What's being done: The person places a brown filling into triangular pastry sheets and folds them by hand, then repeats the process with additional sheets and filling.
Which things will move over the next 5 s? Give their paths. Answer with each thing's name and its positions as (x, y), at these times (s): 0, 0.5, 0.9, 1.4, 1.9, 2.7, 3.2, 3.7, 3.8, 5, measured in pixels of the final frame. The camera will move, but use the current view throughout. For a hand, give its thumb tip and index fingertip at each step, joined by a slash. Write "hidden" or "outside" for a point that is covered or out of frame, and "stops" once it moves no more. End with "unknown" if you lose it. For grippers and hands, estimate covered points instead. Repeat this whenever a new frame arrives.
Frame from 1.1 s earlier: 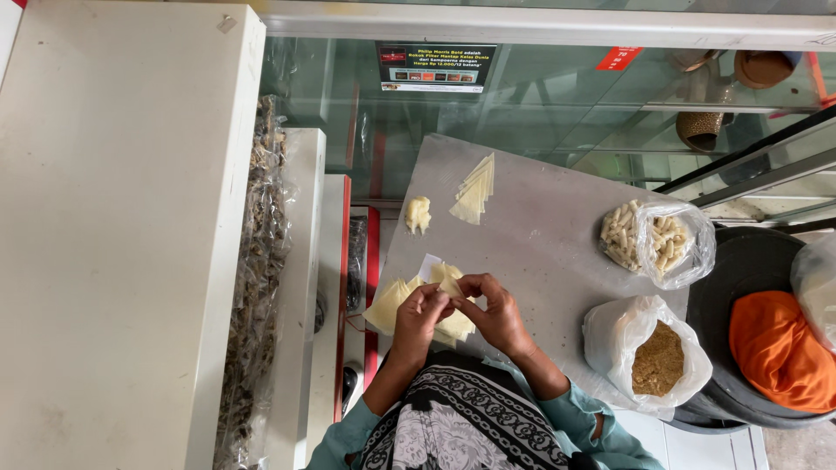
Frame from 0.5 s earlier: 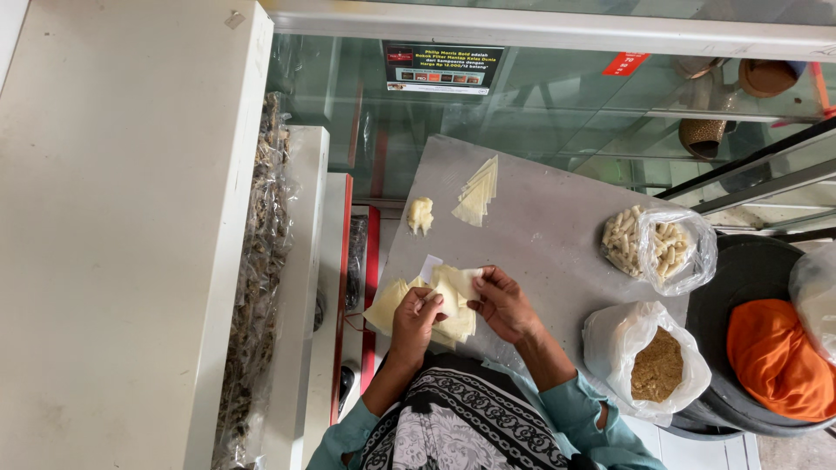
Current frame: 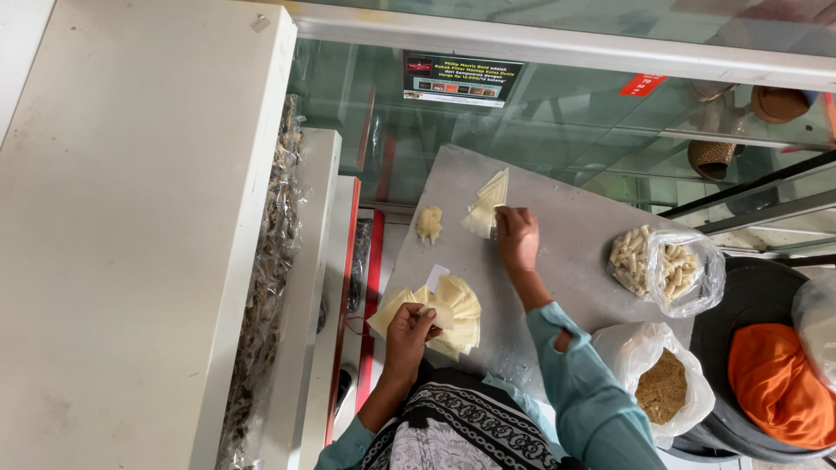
thin triangular pastry sheet: hidden hidden hidden hidden hidden (460, 287) (473, 226) (475, 223) (476, 224) (466, 234)
left hand: (430, 312)/(430, 312) (429, 314)/(428, 314) (430, 313)/(430, 311) (425, 301)/(428, 301) (443, 300)/(444, 297) (431, 304)/(433, 306) (419, 307)/(420, 313) (422, 306)/(423, 311) (424, 305)/(426, 309) (426, 295)/(435, 297)
right hand: (500, 216)/(500, 210) (475, 231)/(473, 221) (469, 234)/(467, 225) (465, 249)/(467, 237) (454, 305)/(455, 293) (473, 279)/(464, 274) (487, 227)/(479, 216) (474, 243)/(467, 227) (473, 243)/(466, 229) (441, 318)/(445, 294)

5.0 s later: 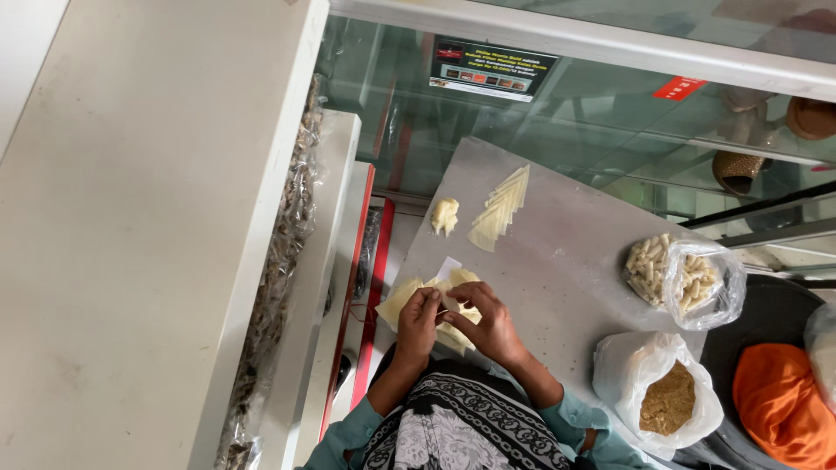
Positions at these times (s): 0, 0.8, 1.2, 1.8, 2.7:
thin triangular pastry sheet: hidden (456, 303) (448, 304) (453, 312) (479, 290)
left hand: (435, 292)/(444, 295) (440, 302)/(436, 297) (446, 311)/(446, 308) (446, 311)/(448, 310) (425, 309)/(429, 309)
right hand: (449, 316)/(454, 293) (463, 304)/(459, 296) (458, 311)/(453, 305) (463, 308)/(455, 305) (494, 288)/(481, 280)

